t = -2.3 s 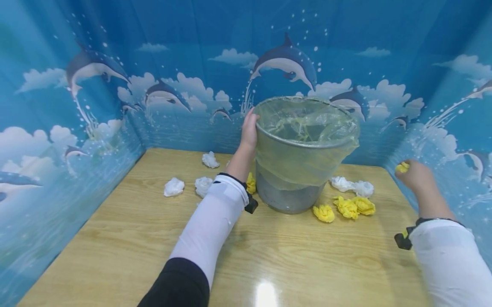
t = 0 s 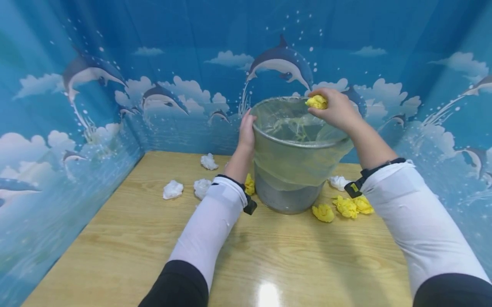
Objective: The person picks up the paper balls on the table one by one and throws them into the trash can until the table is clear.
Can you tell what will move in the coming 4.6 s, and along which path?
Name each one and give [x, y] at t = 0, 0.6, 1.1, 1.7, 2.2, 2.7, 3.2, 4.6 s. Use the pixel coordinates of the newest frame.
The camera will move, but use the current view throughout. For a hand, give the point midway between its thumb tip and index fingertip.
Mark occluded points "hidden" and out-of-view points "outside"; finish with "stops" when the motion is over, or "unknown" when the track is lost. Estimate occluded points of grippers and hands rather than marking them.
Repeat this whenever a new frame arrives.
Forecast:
crumpled yellow paper ball: [317, 102] [306, 110] [295, 146] [282, 188] stops
right hand: [307, 101] [298, 109] [293, 116] [296, 110] [311, 101] [329, 94] [362, 92] [374, 137]

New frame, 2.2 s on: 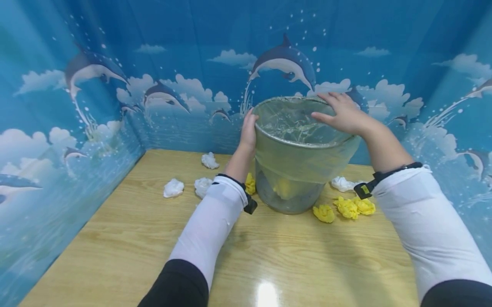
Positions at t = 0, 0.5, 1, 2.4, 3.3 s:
right hand: [314, 101] [332, 95] [365, 92] [376, 138] [363, 161]

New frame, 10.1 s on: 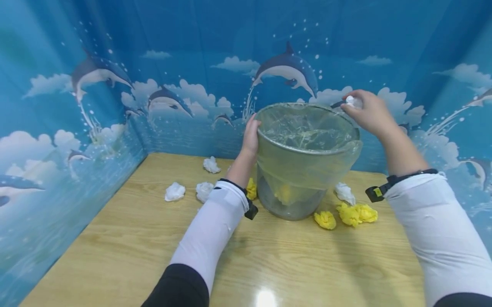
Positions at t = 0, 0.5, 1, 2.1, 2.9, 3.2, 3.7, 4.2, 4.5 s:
crumpled white paper ball: [353, 101] [334, 107] [320, 113] [298, 196] stops
right hand: [342, 99] [322, 105] [308, 113] [300, 116] [307, 111] [317, 103] [338, 97] [368, 97] [379, 105]

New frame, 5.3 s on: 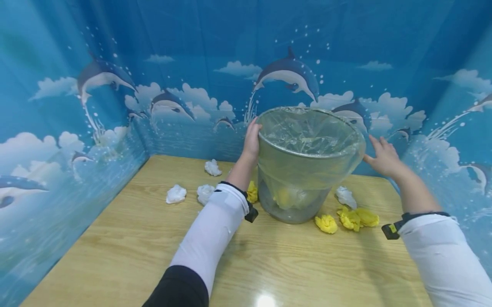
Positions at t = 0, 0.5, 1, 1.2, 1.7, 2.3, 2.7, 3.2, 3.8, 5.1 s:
right hand: [365, 144] [348, 163] [338, 173] [337, 177] [337, 181] [338, 191] [334, 193] [336, 198] [337, 199] [340, 191]

